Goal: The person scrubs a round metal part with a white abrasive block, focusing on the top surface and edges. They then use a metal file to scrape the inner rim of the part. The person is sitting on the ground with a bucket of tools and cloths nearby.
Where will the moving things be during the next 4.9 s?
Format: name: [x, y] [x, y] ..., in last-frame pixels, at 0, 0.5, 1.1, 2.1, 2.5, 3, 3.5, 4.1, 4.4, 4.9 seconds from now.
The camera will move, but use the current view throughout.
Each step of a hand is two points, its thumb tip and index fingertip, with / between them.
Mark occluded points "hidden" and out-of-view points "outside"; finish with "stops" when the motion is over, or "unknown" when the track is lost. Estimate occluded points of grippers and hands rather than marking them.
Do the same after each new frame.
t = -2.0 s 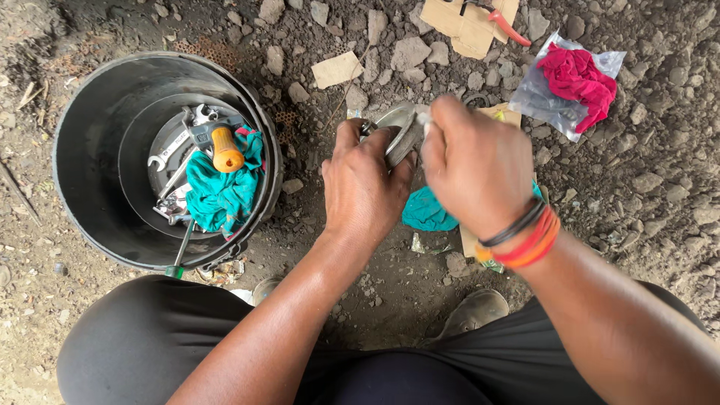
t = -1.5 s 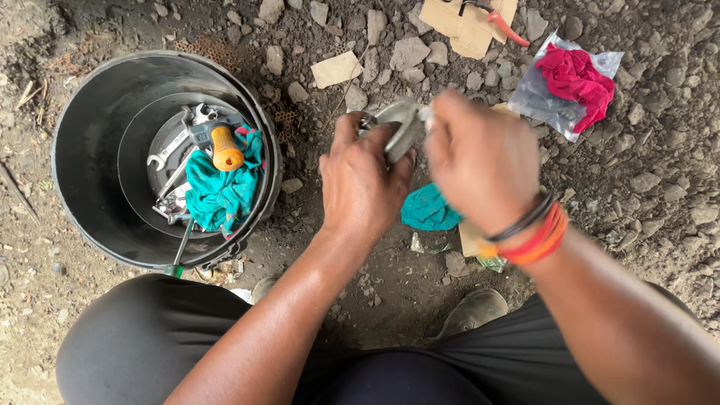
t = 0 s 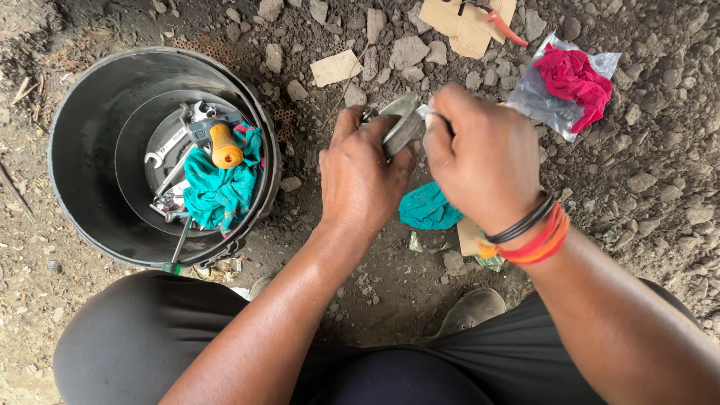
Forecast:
flat metal file with white tip: [428, 116] [415, 126] [424, 114] [416, 133] [425, 118] [405, 145] [422, 126] [399, 146] [412, 127] [422, 121]
right hand: [426, 118]/[434, 119] [420, 127]/[430, 128] [426, 125]/[435, 123] [430, 130]/[440, 132] [426, 120]/[433, 121] [416, 140]/[425, 142] [425, 131]/[435, 135] [414, 143]/[423, 144] [422, 126]/[430, 127] [420, 120]/[433, 127]

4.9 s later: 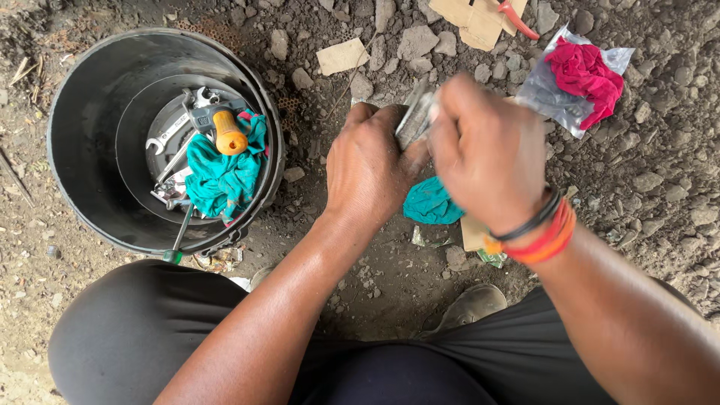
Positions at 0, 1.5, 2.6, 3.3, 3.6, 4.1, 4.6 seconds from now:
round grooved metal part: [413, 115] [414, 119] [394, 127] [339, 109] [306, 147] [344, 124] [322, 105]
flat metal file with white tip: [434, 111] [437, 105] hidden [432, 92] [449, 95] [451, 106] [402, 34]
left hand: [425, 146]/[401, 119] [426, 151]/[410, 135] [388, 115]/[399, 107] [342, 110]/[345, 110] [312, 151]/[314, 146] [341, 126]/[339, 118] [302, 94]/[328, 72]
right hand: [433, 110]/[446, 118] [438, 107]/[451, 114] [420, 116]/[407, 116] [422, 112]/[416, 88] [434, 108]/[431, 80] [436, 116]/[439, 91] [400, 53]/[401, 46]

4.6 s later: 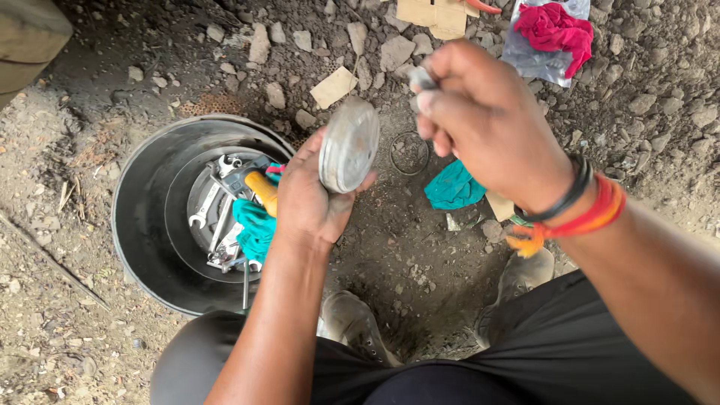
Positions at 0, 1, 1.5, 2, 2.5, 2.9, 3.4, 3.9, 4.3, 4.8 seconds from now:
round grooved metal part: [349, 146] [433, 179] [443, 156] [411, 151] [403, 141] [408, 136] [419, 137] [416, 134] [406, 136] [406, 127]
flat metal file with white tip: [422, 82] [454, 121] [470, 108] [439, 115] [427, 103] [433, 109] [447, 106] [443, 132] [434, 130] [434, 108]
left hand: [330, 142]/[347, 117] [441, 155]/[437, 122] [437, 100]/[453, 114] [403, 96]/[410, 123] [392, 82]/[400, 119] [401, 76]/[407, 112] [416, 84]/[413, 115] [418, 86]/[405, 114] [392, 89]/[404, 119] [394, 104]/[394, 100]
right hand: [424, 98]/[422, 91] [469, 130]/[459, 128] [482, 115]/[477, 100] [451, 117]/[443, 108] [436, 111]/[433, 103] [443, 121]/[445, 112] [455, 119]/[464, 117] [455, 132]/[465, 133] [441, 131]/[452, 129] [443, 113]/[452, 110]

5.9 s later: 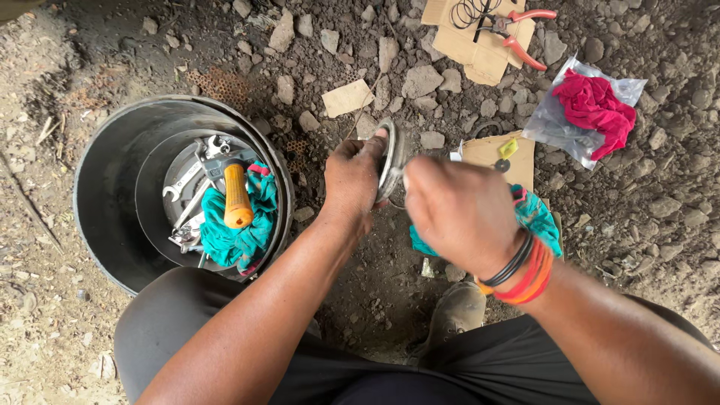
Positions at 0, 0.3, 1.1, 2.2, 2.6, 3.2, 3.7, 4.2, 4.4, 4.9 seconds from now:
round grooved metal part: [388, 161] [387, 160] [391, 168] [388, 167] [390, 166] [392, 171] [395, 176] [391, 167] [396, 167] [407, 175]
flat metal file with white tip: [403, 175] [405, 167] [410, 176] [404, 185] [411, 172] [413, 158] [423, 157] [404, 196] [427, 155] [493, 134]
left hand: [380, 132]/[383, 149] [381, 134]/[383, 151] [383, 140]/[383, 155] [380, 142]/[378, 155] [381, 145]/[380, 155] [386, 147]/[385, 160] [393, 151]/[395, 152] [386, 147]/[388, 144] [391, 146]/[392, 144] [409, 150]/[415, 142]
right hand: [411, 183]/[421, 184] [414, 170]/[425, 171] [417, 181]/[429, 180] [412, 185]/[426, 186] [418, 177]/[431, 181] [420, 174]/[433, 174] [428, 166]/[442, 169] [419, 192]/[430, 190] [433, 161]/[441, 159] [510, 125]/[512, 117]

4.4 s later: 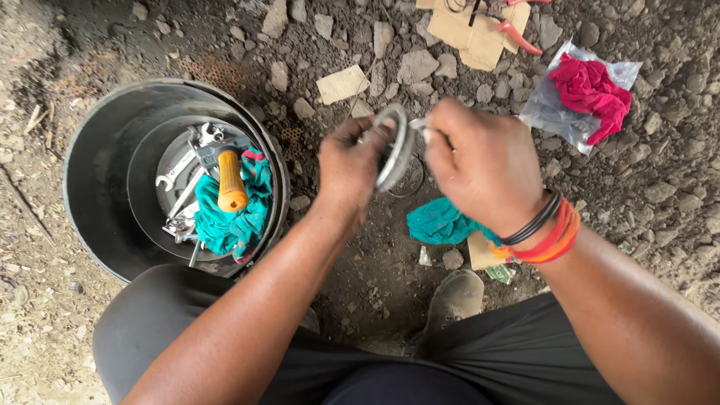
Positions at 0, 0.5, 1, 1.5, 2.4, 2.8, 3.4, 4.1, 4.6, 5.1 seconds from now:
round grooved metal part: [391, 147] [403, 154] [414, 167] [413, 168] [384, 160] [394, 164] [381, 156] [388, 162] [383, 162] [391, 139]
flat metal file with white tip: [423, 128] [490, 101] [533, 86] [524, 76] [456, 114] [456, 83] [433, 95] [439, 88] [420, 119] [445, 74]
left hand: [386, 125]/[388, 124] [405, 127]/[411, 120] [420, 143]/[427, 125] [415, 147]/[417, 122] [384, 140]/[380, 116] [389, 143]/[384, 113] [375, 141]/[368, 117] [379, 146]/[383, 146] [377, 142]/[375, 152] [377, 125]/[392, 134]
right hand: [429, 135]/[437, 133] [507, 90]/[509, 82] [522, 89]/[521, 83] [458, 120]/[461, 143] [420, 150]/[427, 171] [428, 128]/[434, 153] [410, 138]/[413, 161] [404, 134]/[418, 161] [395, 152]/[412, 174] [427, 125]/[424, 133]

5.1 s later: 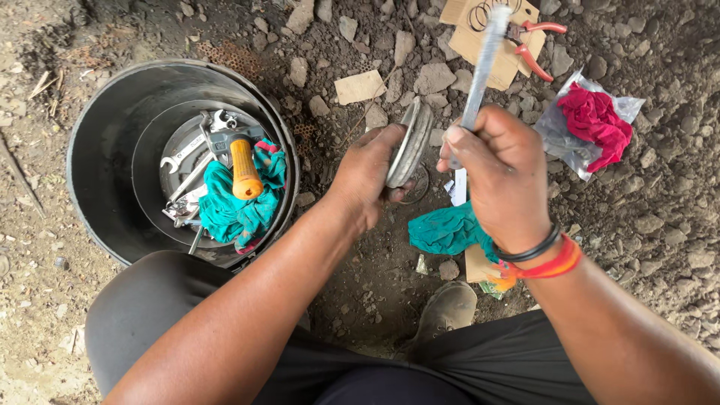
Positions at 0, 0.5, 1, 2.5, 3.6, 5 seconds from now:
round grooved metal part: [409, 143] [379, 127] [371, 123] [403, 143] [404, 158] [378, 140]
flat metal file with white tip: [478, 84] [439, 128] [452, 134] [451, 130] [442, 137] [390, 168]
left hand: [399, 128]/[410, 138] [364, 102]/[397, 123] [371, 119]/[404, 138] [411, 119]/[420, 90] [399, 134]/[413, 105] [370, 124]/[379, 106]
right hand: [454, 131]/[450, 139] [458, 145]/[441, 149] [449, 160]/[443, 152] [449, 136]/[442, 149] [442, 136]/[446, 139] [396, 168]/[407, 171]

